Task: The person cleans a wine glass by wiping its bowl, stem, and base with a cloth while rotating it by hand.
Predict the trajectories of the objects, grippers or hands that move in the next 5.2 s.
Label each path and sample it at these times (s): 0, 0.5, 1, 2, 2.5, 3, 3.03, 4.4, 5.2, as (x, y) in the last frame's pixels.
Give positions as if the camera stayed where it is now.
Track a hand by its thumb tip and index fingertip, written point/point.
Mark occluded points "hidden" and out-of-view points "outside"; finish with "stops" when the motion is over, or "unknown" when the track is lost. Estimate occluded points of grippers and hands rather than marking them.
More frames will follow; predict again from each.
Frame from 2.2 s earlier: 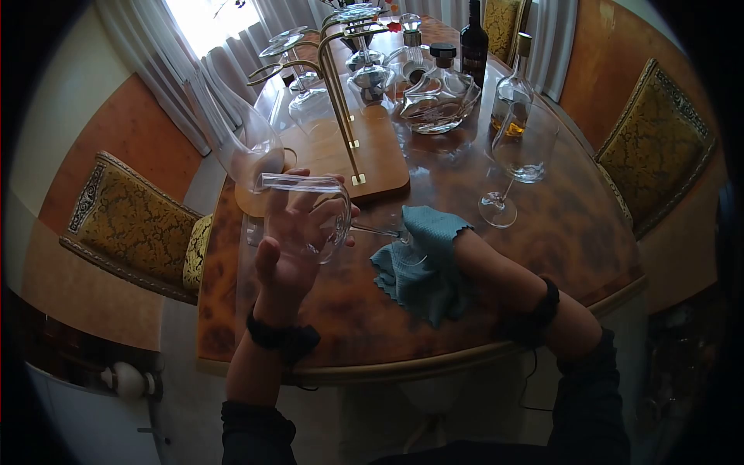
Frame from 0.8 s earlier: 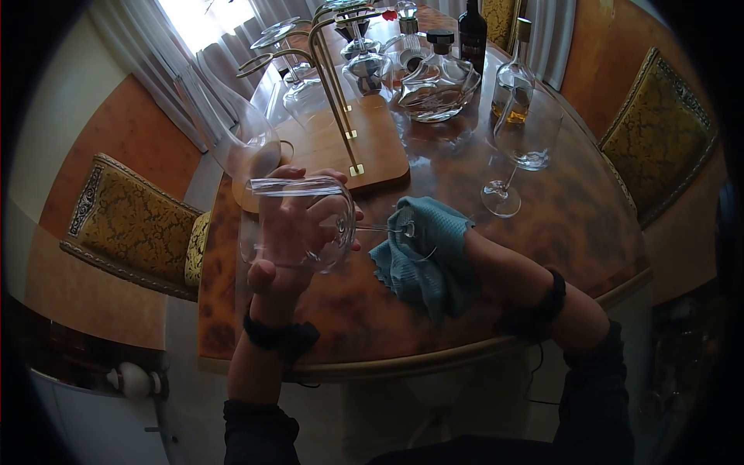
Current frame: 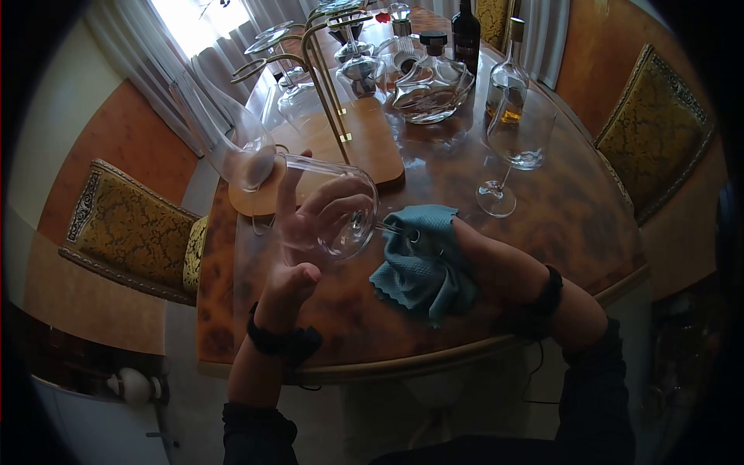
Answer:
clear wine glass: (337, 210) (329, 224) (348, 210) (325, 218) (330, 202) (306, 275) (306, 274) (326, 248) (338, 216)
teal cleaning cloth: (422, 262) (420, 256) (429, 253) (429, 248) (429, 264) (425, 278) (424, 277) (431, 266) (429, 253)
left hand: (317, 278)/(307, 153) (317, 280)/(320, 167) (320, 280)/(332, 166) (294, 266)/(319, 171) (339, 249)/(364, 179) (358, 251)/(359, 284) (354, 247)/(359, 284) (380, 316)/(403, 238) (314, 255)/(323, 167)
right hand: (415, 212)/(399, 241) (401, 216)/(389, 224) (437, 201)/(408, 218) (423, 254)/(415, 248) (425, 209)/(402, 234) (401, 244)/(393, 266) (404, 247)/(396, 268) (414, 218)/(392, 238) (436, 198)/(407, 217)

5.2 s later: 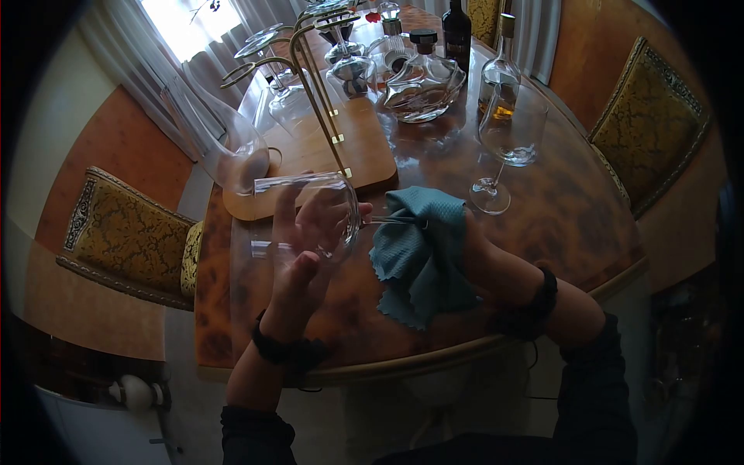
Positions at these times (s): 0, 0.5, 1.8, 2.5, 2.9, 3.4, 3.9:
clear wine glass: (329, 219) (346, 225) (347, 215) (313, 207) (316, 207) (330, 225) (335, 237)
teal cleaning cloth: (422, 252) (431, 246) (434, 247) (435, 250) (431, 247) (431, 251) (430, 266)
left hand: (305, 259)/(313, 170) (316, 254)/(333, 184) (311, 235)/(335, 179) (243, 208)/(301, 172) (255, 242)/(286, 167) (324, 274)/(303, 170) (313, 298)/(308, 171)
right hand: (428, 197)/(399, 217) (423, 185)/(403, 200) (437, 208)/(430, 216) (417, 223)/(412, 226) (402, 205)/(397, 217) (413, 223)/(405, 243) (447, 222)/(433, 245)

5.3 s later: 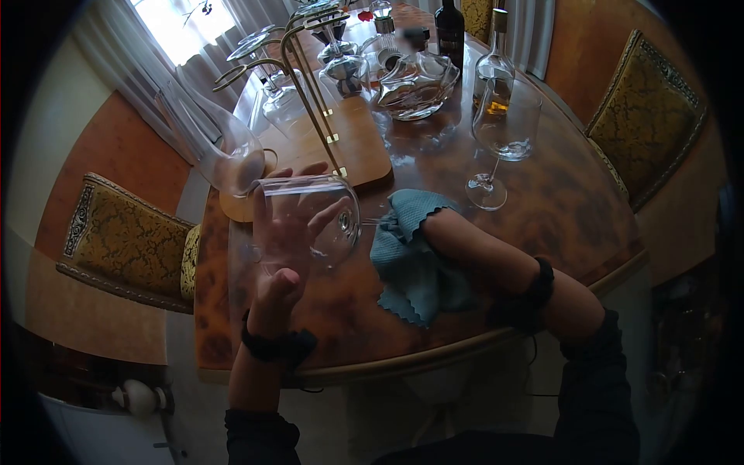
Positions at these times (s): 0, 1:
clear wine glass: (327, 222) (311, 212)
left hand: (291, 266)/(281, 161) (258, 226)/(272, 171)
right hand: (417, 234)/(413, 233) (408, 218)/(399, 217)

